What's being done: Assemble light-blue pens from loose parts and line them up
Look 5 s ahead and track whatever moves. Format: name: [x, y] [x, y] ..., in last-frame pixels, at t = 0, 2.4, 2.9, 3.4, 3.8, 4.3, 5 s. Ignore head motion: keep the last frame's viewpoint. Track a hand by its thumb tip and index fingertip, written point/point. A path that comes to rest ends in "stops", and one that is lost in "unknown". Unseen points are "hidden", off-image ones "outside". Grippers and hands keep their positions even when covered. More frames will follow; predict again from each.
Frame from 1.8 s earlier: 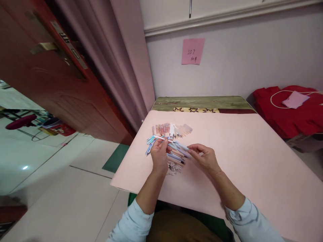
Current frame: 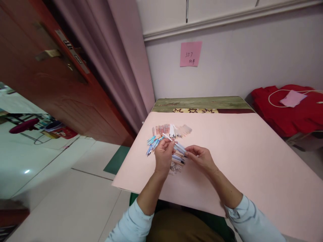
light-blue pen barrel: [182, 148] [198, 149] stops
white pen refill: [169, 138] [193, 145] stops
left hand: [176, 141]/[174, 143] [142, 152]/[143, 151] [141, 153]/[140, 150] [142, 152]/[139, 147] [142, 145]/[140, 144] [148, 141]/[148, 141] [150, 142]/[148, 141]
right hand: [185, 153]/[185, 152] [200, 149]/[200, 149] [203, 146]/[203, 147] [224, 135]/[221, 136] [218, 137]/[216, 137] [214, 138]/[213, 137] [214, 138]/[213, 137]

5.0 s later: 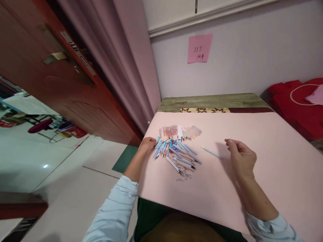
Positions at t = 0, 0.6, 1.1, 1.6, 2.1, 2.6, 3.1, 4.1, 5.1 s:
light-blue pen top with clip: [158, 139] [153, 138] [150, 133] [153, 138] [152, 136] [148, 138] [157, 134] [154, 132] [162, 165]
left hand: [158, 143]/[156, 143] [154, 141]/[154, 141] [152, 137]/[150, 136] [155, 139]/[154, 140] [152, 139]/[151, 140] [150, 141]/[149, 142] [158, 136]/[155, 137] [155, 134]/[153, 136] [164, 168]/[164, 165]
right hand: [230, 141]/[227, 141] [228, 143]/[226, 142] [228, 142]/[226, 142] [227, 142]/[224, 142] [226, 142]/[223, 142] [225, 143]/[223, 143] [223, 144]/[221, 144] [223, 144]/[221, 144] [203, 177]/[200, 176]

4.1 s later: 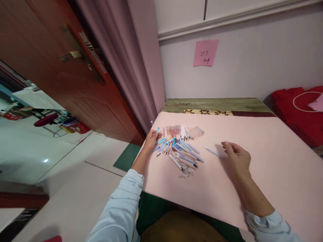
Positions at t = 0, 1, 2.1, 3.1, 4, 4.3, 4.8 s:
light-blue pen top with clip: [158, 130] [166, 161] [170, 159] stops
left hand: [159, 132]/[157, 133] [167, 164]/[168, 161] [175, 162]/[175, 158] stops
right hand: [225, 144]/[223, 144] [205, 175]/[202, 173] [193, 172]/[193, 174] [177, 168]/[179, 170] [205, 164]/[207, 167] [205, 174]/[203, 174] [194, 176]/[195, 176]

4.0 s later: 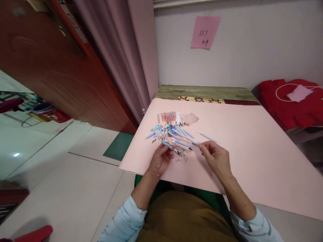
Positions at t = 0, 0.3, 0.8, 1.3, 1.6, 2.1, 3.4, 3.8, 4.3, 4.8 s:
right hand: [201, 146]/[201, 149] [199, 156]/[197, 156] [189, 158]/[189, 158] [190, 160]/[191, 161] [189, 157]/[192, 160] [186, 148]/[185, 145] [178, 151]/[176, 149] [176, 151]/[176, 151] [198, 142]/[197, 144] [187, 161]/[185, 161]

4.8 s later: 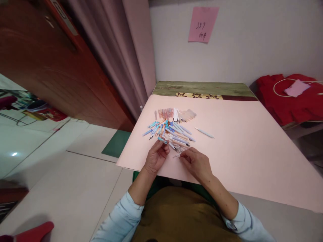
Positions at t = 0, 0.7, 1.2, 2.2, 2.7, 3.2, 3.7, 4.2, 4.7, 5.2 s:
light-blue pen barrel: [207, 134] [207, 134] [207, 134] [207, 134] [205, 132] [202, 129] [197, 133] [195, 132] [192, 132] [192, 132]
white pen refill: [198, 130] [198, 130] [198, 130] [198, 130] [198, 129] [195, 127] [187, 131] [185, 129] [182, 132] hidden
light-blue pen top with clip: [163, 141] [162, 141] [163, 141] [165, 142] [158, 133] [171, 121] [178, 126] [175, 125] [174, 127] [181, 128]
left hand: [163, 142]/[164, 140] [164, 142]/[164, 140] [165, 143]/[165, 140] [166, 144]/[168, 141] [158, 134]/[159, 133] [170, 122]/[170, 122] [179, 124]/[178, 126] [179, 123]/[175, 125] [178, 124]/[175, 125] [180, 125]/[180, 126]
right hand: [183, 157]/[182, 157] [183, 155]/[182, 155] [170, 148]/[168, 145] [166, 148]/[172, 146] [210, 132]/[210, 133] [207, 132]/[206, 132] [199, 134]/[199, 134] [194, 132]/[193, 130] [191, 132]/[189, 131] [190, 132]/[190, 132]

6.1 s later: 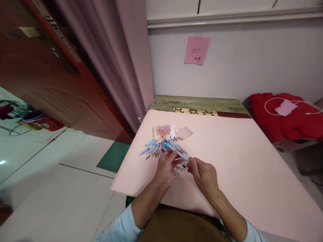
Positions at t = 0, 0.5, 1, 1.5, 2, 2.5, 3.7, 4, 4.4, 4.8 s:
light-blue pen barrel: [185, 158] [185, 160] [184, 161] [184, 166] [181, 166] [182, 168] [182, 181] [185, 181] [185, 177] [190, 154]
light-blue pen top with clip: [176, 153] [177, 154] [176, 155] [177, 158] [174, 159] [172, 156] [176, 165] [173, 160] [178, 161] [184, 144]
left hand: [178, 151]/[177, 149] [177, 152]/[177, 150] [178, 153]/[177, 153] [176, 154]/[175, 154] [175, 156]/[176, 156] [178, 161]/[179, 161] [182, 171]/[183, 172] [180, 166]/[182, 169] [184, 169]/[185, 170] [156, 155]/[155, 155]
right hand: [191, 159]/[188, 168] [191, 160]/[188, 172] [187, 163]/[189, 168] [181, 169]/[185, 167] [184, 165]/[180, 172] [183, 171]/[184, 167] [183, 183]/[182, 183] [190, 172]/[180, 180] [185, 178]/[183, 178] [191, 155]/[189, 155]

